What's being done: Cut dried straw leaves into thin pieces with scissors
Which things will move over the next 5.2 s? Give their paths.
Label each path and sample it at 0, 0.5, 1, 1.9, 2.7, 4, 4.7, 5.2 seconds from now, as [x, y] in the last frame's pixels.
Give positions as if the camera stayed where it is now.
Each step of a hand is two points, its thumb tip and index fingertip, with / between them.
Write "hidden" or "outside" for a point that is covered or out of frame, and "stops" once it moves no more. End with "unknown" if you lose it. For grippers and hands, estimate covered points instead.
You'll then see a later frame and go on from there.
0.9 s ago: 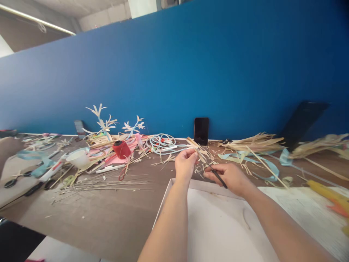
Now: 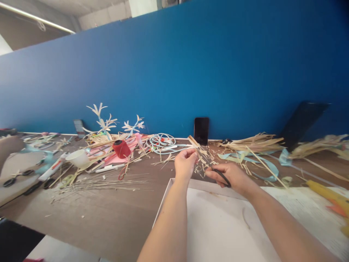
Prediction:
black-handled scissors: [213, 170] [214, 171] [214, 172] [216, 172] [215, 171] [213, 171] [231, 156] [228, 155]
dried straw leaf piece: [194, 143] [191, 142] [193, 142] [196, 143] [196, 144] [193, 143] [219, 159] [207, 152]
left hand: [197, 152]/[197, 151] [195, 151]/[194, 151] [195, 150]/[194, 150] [196, 153]/[198, 151] [198, 152]/[197, 151] [196, 151]/[196, 151] [219, 166]/[215, 164] [206, 157]/[204, 159]

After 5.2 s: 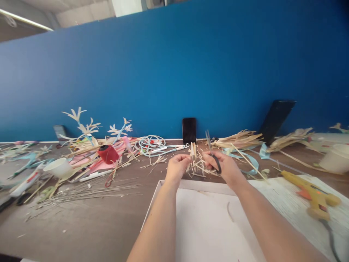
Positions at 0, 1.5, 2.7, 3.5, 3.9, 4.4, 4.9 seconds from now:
black-handled scissors: [212, 154] [203, 168] [217, 156] [217, 152] [209, 156] [199, 167] [197, 168]
dried straw leaf piece: [194, 151] [193, 148] [190, 151] [202, 160] [195, 158] [188, 155] [185, 154]
left hand: [192, 157]/[191, 159] [187, 153]/[188, 154] [190, 156]/[189, 158] [199, 162]/[197, 165] [194, 158]/[193, 160] [188, 154]/[189, 155] [185, 151]/[185, 154]
right hand: [204, 157]/[203, 155] [198, 173]/[196, 171] [207, 157]/[208, 156] [207, 156]/[207, 151] [199, 162]/[200, 155] [192, 168]/[190, 165] [191, 172]/[188, 167]

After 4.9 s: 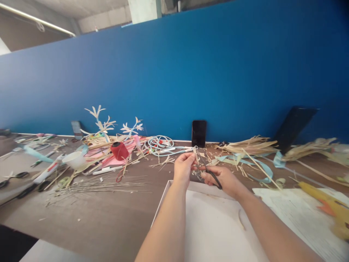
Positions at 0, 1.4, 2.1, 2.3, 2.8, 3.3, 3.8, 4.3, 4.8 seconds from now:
black-handled scissors: [207, 171] [206, 170] [206, 170] [207, 169] [208, 172] [211, 170] [209, 171] [224, 159] [224, 159]
dried straw leaf piece: [196, 156] [195, 154] [195, 154] [196, 153] [195, 154] [202, 158] [200, 156] [212, 164] [211, 165]
left hand: [196, 153]/[195, 156] [196, 154]/[196, 154] [196, 154]/[196, 155] [196, 154]/[196, 155] [196, 154]/[195, 155] [204, 159]/[202, 161] [202, 157]/[200, 159] [211, 169]/[210, 169] [211, 170]/[210, 170]
right hand: [201, 174]/[198, 169] [200, 174]/[198, 171] [199, 174]/[198, 171] [200, 173]/[199, 170] [201, 174]/[199, 172] [204, 172]/[201, 173] [204, 175]/[202, 175] [214, 162]/[213, 154] [215, 162]/[214, 154]

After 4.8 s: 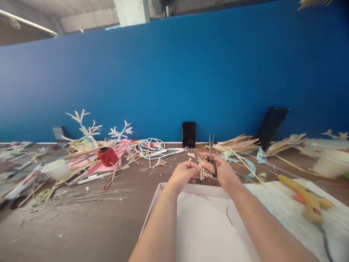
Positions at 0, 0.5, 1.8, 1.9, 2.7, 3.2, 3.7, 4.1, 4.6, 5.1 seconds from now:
black-handled scissors: [211, 158] [223, 155] [201, 172] [201, 171] [202, 166] [205, 162] [205, 161] [208, 160] [200, 170] [198, 172]
dried straw leaf piece: [200, 164] [198, 167] [189, 158] [188, 157] [189, 156] [192, 159] [194, 161] [196, 159] [187, 153] [182, 151]
left hand: [200, 170]/[199, 170] [198, 167]/[197, 168] [189, 157]/[189, 160] [189, 158]/[189, 160] [191, 158]/[190, 160] [193, 159]/[192, 159] [194, 159]/[193, 159] [196, 161]/[195, 162] [187, 155]/[187, 157] [182, 153]/[183, 154]
right hand: [203, 162]/[202, 154] [212, 154]/[215, 151] [194, 178]/[191, 170] [194, 178]/[191, 171] [195, 172]/[194, 166] [197, 167]/[196, 158] [197, 168]/[195, 159] [199, 165]/[198, 157] [195, 172]/[190, 167] [192, 175]/[188, 171]

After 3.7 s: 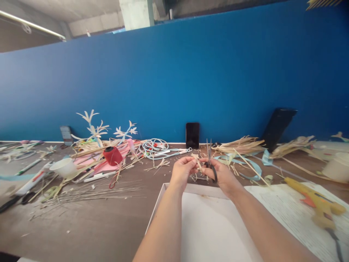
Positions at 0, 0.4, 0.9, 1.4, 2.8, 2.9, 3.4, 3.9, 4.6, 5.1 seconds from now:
black-handled scissors: [210, 162] [212, 161] [205, 171] [202, 173] [200, 172] [201, 172] [213, 161] [214, 160] [214, 161] [206, 166]
dried straw leaf piece: [198, 162] [200, 160] [191, 154] [186, 152] [187, 154] [187, 154] [194, 157] [201, 159] [204, 160] [194, 154]
left hand: [198, 159]/[197, 160] [201, 162]/[200, 163] [191, 156]/[192, 157] [187, 154]/[187, 155] [186, 154]/[185, 155] [186, 154]/[184, 155] [192, 156]/[192, 157] [202, 162]/[202, 163] [203, 162]/[208, 163] [194, 155]/[196, 157]
right hand: [202, 168]/[200, 160] [203, 166]/[202, 158] [199, 172]/[195, 168] [196, 176]/[192, 172] [194, 175]/[192, 173] [194, 175]/[192, 173] [202, 165]/[201, 158] [206, 163]/[204, 157] [208, 167]/[207, 170] [200, 170]/[199, 169]

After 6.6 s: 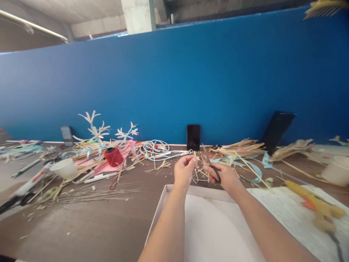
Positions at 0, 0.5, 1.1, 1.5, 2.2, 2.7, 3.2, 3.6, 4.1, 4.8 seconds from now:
black-handled scissors: [211, 166] [215, 163] [222, 159] [221, 160] [210, 166] [207, 173] [207, 174] [207, 175] [206, 174] [211, 160]
dried straw leaf piece: [195, 156] [198, 157] [207, 164] [208, 164] [200, 162] [196, 159] [195, 162] [195, 163] [195, 162] [187, 158]
left hand: [196, 158]/[196, 158] [199, 159]/[197, 158] [207, 167]/[206, 165] [207, 166]/[206, 166] [202, 162]/[200, 164] [197, 160]/[196, 162] [196, 161]/[195, 163] [196, 161]/[196, 164] [196, 161]/[196, 164] [187, 156]/[185, 156]
right hand: [203, 168]/[203, 168] [206, 166]/[206, 161] [214, 164]/[213, 151] [212, 163]/[211, 155] [204, 170]/[202, 163] [202, 179]/[197, 172] [201, 179]/[197, 173] [201, 179]/[197, 173] [200, 180]/[198, 174] [203, 162]/[203, 157]

